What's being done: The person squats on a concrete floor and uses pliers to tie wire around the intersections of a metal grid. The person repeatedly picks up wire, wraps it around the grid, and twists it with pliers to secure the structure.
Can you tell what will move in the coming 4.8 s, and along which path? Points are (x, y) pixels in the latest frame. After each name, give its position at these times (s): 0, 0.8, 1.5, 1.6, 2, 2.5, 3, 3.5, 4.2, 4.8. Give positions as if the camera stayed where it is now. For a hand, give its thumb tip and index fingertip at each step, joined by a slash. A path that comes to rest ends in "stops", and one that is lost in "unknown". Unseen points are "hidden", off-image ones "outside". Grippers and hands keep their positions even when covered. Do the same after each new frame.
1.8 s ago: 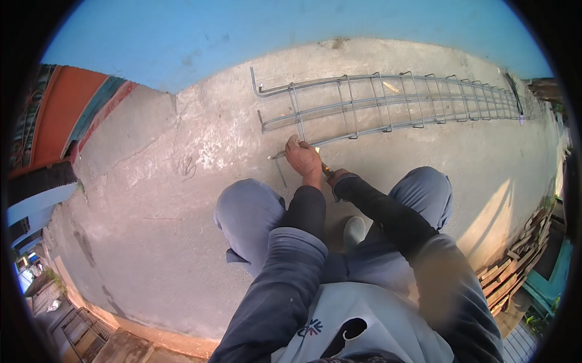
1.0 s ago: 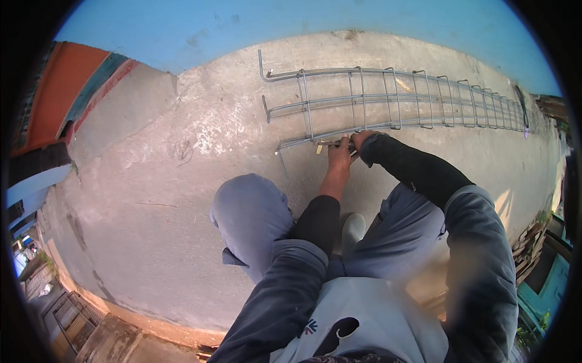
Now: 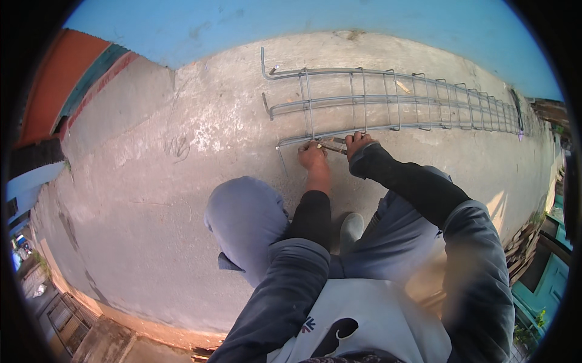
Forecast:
metal pincer pliers: (336, 148) (334, 141) (333, 142) (335, 142) (330, 143) (315, 170) (346, 155) stops
left hand: (312, 139)/(313, 141) (314, 141)/(305, 145) (298, 135)/(288, 132) (301, 134)/(291, 132) (296, 137)/(293, 136) (294, 133)/(294, 134) (297, 132)/(295, 132) (294, 132)/(294, 132) (297, 131)/(297, 132) (299, 130)/(299, 132)
right hand: (355, 157)/(357, 144) (351, 143)/(354, 131) (356, 159)/(352, 152) (359, 160)/(352, 154) (349, 160)/(349, 141) (318, 163)/(313, 154) (307, 140)/(304, 143) (308, 138)/(307, 138) (322, 136)/(320, 134) (312, 139)/(312, 139)

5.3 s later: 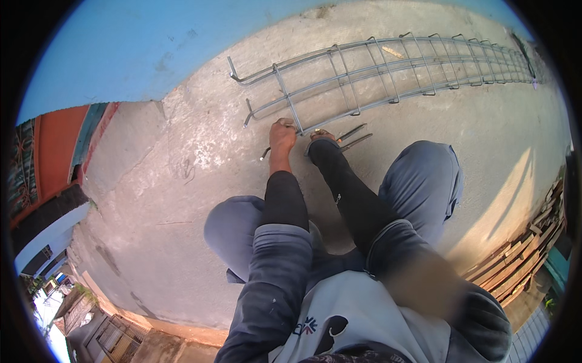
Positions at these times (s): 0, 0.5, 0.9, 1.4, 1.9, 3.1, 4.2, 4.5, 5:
long steel rebar cage: (384, 73) (369, 72) (385, 73) stops
thin tie wire: (184, 170) (184, 170) (184, 170) (183, 172) (207, 184) (331, 140) (308, 276) outside hidden
left hand: (292, 127)/(292, 122) (288, 137)/(280, 130) (217, 161)/(221, 155) (180, 170)/(165, 170) (182, 174)/(183, 175) (296, 123)/(292, 119) (285, 262)/(296, 250) outside unknown
right hand: (312, 135)/(312, 135) (323, 106)/(321, 110) (337, 89)/(328, 82) (323, 147)/(321, 136) (279, 164)/(279, 152) (363, 76)/(349, 71) (310, 287)/(299, 283) outside unknown

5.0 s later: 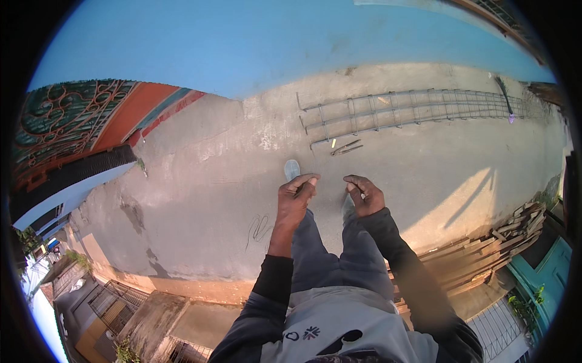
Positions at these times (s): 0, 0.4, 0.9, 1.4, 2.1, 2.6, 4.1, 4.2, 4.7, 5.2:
thin tie wire: (260, 227) (202, 203) (268, 160) (245, 126) (211, 76) (220, 72) outside (346, 7) (339, 33) hidden
left hand: (315, 181)/(318, 179) (270, 180)/(275, 179) (262, 170)/(264, 168) (253, 131)/(256, 129) (201, 74)/(207, 75) (207, 35)/(218, 38) (260, 95)/(269, 104) (257, 96)/(266, 102) (235, 84)/(251, 71) (199, 145)/(192, 150)
right hand: (349, 188)/(346, 179) (294, 176)/(287, 162) (291, 164)/(287, 160) (282, 121)/(283, 121) (220, 77)/(221, 75) (245, 54)/(260, 43) (335, 4)/(329, 3) (340, 7)/(332, 6) (335, 39)/(336, 41) (307, 169)/(313, 164)

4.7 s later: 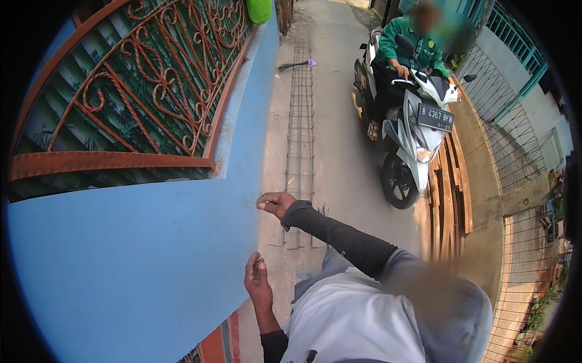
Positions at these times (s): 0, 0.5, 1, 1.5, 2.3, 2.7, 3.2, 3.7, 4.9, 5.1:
long steel rebar cage: (300, 163) (300, 163) (300, 163) (300, 163) (300, 163) (302, 200) (308, 197) (306, 198) (309, 193) (309, 194)
thin tie wire: (254, 203) hidden hidden hidden (329, 203) (328, 227) (309, 225) (307, 224) (320, 236) (317, 240)
left hand: (263, 265)/(258, 256) (284, 315)/(284, 323) (314, 310)/(316, 318) (400, 277)/(403, 280) (311, 254)/(318, 255) (308, 251)/(313, 251) (309, 246)/(311, 248) (312, 246)/(312, 249) (309, 235)/(308, 237) (309, 236)/(308, 238)
right hand: (258, 207)/(257, 206) (327, 252)/(324, 247) (367, 248)/(367, 245) (405, 209)/(402, 207) (333, 203)/(334, 204) (331, 227)/(331, 228) (308, 226)/(310, 227) (305, 224)/(308, 228) (319, 235)/(317, 235) (314, 236)/(310, 236)

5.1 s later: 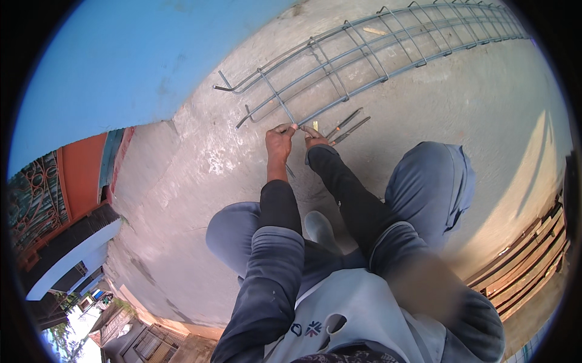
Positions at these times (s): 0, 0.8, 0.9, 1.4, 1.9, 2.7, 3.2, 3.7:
thin tie wire: (306, 145) (302, 147) (301, 156) (302, 157) (300, 134) stops
left hand: (296, 125)/(294, 127) (296, 125)/(290, 124) (296, 125)/(290, 124) (292, 127)/(290, 124) (292, 125)/(290, 123) (298, 136)/(293, 130) (294, 128)/(287, 121) (291, 127)/(283, 122)
right hand: (307, 135)/(304, 129) (302, 121)/(296, 119) (303, 118)/(296, 119) (295, 119)/(296, 125) (295, 129)/(300, 128) stops

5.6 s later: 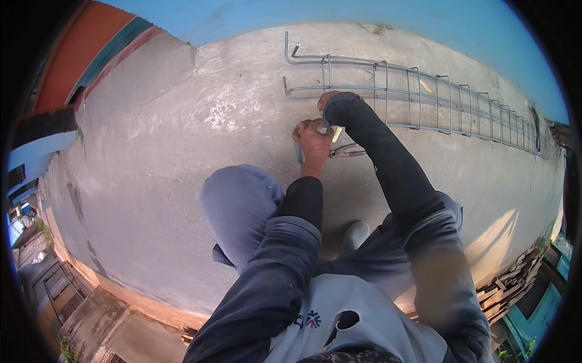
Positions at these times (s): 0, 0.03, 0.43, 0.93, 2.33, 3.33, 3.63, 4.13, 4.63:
metal pincer pliers: (347, 151) (347, 151) (347, 151) (352, 150) (370, 119) (347, 121) (356, 131) (349, 151) (347, 161)
thin tie wire: (327, 125) (328, 125) (327, 139) (353, 163) (353, 158) (355, 159) (349, 163) (334, 142) (358, 157)
left hand: (330, 129)/(326, 124) (331, 129)/(327, 124) (329, 129)/(326, 126) (328, 129)/(326, 124) (336, 134)/(334, 130) (338, 135)/(339, 130) (329, 132)/(334, 131) (317, 126)/(326, 132) (339, 128)/(343, 129)
right hand: (328, 114)/(326, 108) (327, 113)/(326, 108) (340, 106)/(344, 102) (354, 150)/(351, 144) (395, 134)/(376, 115) (354, 126)/(354, 122) (364, 147)/(363, 146) (347, 164)/(352, 163) (340, 162)/(339, 170)

